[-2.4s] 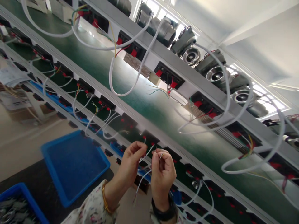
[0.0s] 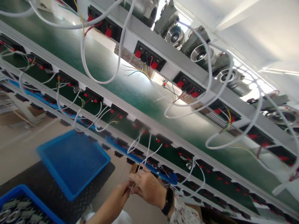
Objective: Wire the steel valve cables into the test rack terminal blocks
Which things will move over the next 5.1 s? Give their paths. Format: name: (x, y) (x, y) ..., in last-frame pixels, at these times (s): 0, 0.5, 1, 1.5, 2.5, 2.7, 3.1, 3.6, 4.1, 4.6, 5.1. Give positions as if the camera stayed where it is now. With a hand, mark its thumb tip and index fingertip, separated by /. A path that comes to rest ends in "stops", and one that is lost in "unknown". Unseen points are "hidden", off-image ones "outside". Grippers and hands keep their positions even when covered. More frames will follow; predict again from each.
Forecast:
white valve cable: (146, 161) (148, 167) (158, 161) (159, 182) (156, 174) (158, 171) (151, 167) (150, 163) (150, 165) (147, 162) (147, 162)
white valve cable: (154, 152) (154, 152) (154, 152) (154, 152) (154, 152) (154, 152) (154, 152) (154, 152) (154, 152) (154, 152) (156, 187)
right hand: (129, 192)/(128, 178) (145, 187)/(146, 188) (159, 171)/(158, 177) (162, 168)/(163, 175) (166, 161)/(164, 164) (169, 154)/(168, 156) (167, 147)/(167, 151) (169, 147)/(167, 151) (169, 146)/(167, 150) (159, 172)/(156, 179) (168, 187)/(161, 185)

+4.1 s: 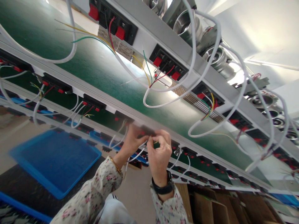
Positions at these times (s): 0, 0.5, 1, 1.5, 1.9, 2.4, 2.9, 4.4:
white valve cable: (127, 168) (127, 168) (141, 180) (198, 194) (203, 186) (213, 201) (209, 203) (178, 165)
left hand: (150, 136)/(142, 123) (115, 161)/(116, 167) (144, 178)/(146, 184) (183, 182)/(181, 189) (194, 177)/(185, 169) (204, 180)/(194, 180) (200, 180)/(193, 185) (180, 149)/(171, 135)
right hand: (153, 138)/(151, 142) (143, 164)/(140, 171) (153, 177)/(147, 176) (189, 215)/(182, 211) (192, 181)/(184, 181) (193, 185)/(185, 177) (193, 184)/(190, 185) (181, 153)/(182, 158)

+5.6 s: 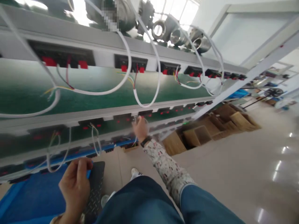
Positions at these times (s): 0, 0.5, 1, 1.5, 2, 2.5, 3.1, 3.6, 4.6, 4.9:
white valve cable: (135, 121) (126, 127) (175, 124) (127, 132) (123, 134) (122, 135) (118, 132) (117, 138) (118, 133) (118, 134)
left hand: (86, 161)/(91, 163) (123, 127)/(122, 120) (130, 121)/(128, 119) (113, 131)/(118, 130) (122, 133)/(118, 140) (123, 136)/(122, 140) (117, 127)/(117, 133) (118, 121)/(111, 120) (119, 123)/(113, 118) (119, 122)/(114, 119)
right hand: (137, 123)/(139, 121) (129, 142)/(127, 134) (174, 126)/(166, 127) (127, 142)/(126, 154) (123, 147)/(121, 140) (124, 141)/(126, 143) (122, 131)/(124, 134) (121, 125)/(121, 129) (122, 126)/(121, 128) (121, 124)/(122, 126)

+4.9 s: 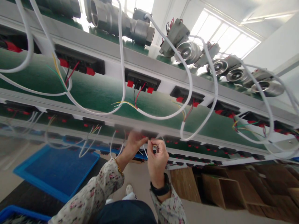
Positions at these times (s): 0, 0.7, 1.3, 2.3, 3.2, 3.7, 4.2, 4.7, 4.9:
white valve cable: (145, 151) (147, 152) (155, 148) stops
white valve cable: hidden hidden hidden (173, 174) (183, 164) (184, 164) (186, 166) (182, 159) (183, 160)
left hand: (149, 138)/(144, 132) (152, 139)/(146, 130) (149, 140)/(143, 132) (161, 176)/(163, 171) (168, 164)/(167, 163) (168, 161)/(161, 160) (168, 164)/(164, 165) (171, 164)/(170, 169) (174, 164)/(172, 167)
right hand: (151, 142)/(150, 144) (153, 142)/(150, 144) (163, 146)/(162, 147) (179, 173)/(174, 172) (168, 165)/(164, 168) (165, 170)/(164, 173) (165, 166)/(164, 171) (172, 168)/(171, 173) (174, 168)/(174, 170)

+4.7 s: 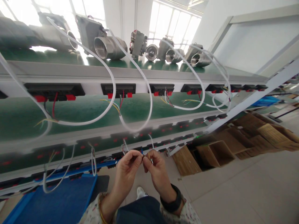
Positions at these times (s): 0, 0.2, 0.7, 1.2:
left hand: (142, 156)/(142, 161) (146, 155)/(145, 158) (148, 152)/(149, 154) (149, 149)/(146, 153)
right hand: (144, 159)/(146, 163) (146, 159)/(147, 160) (149, 155)/(151, 157) (151, 151)/(151, 155)

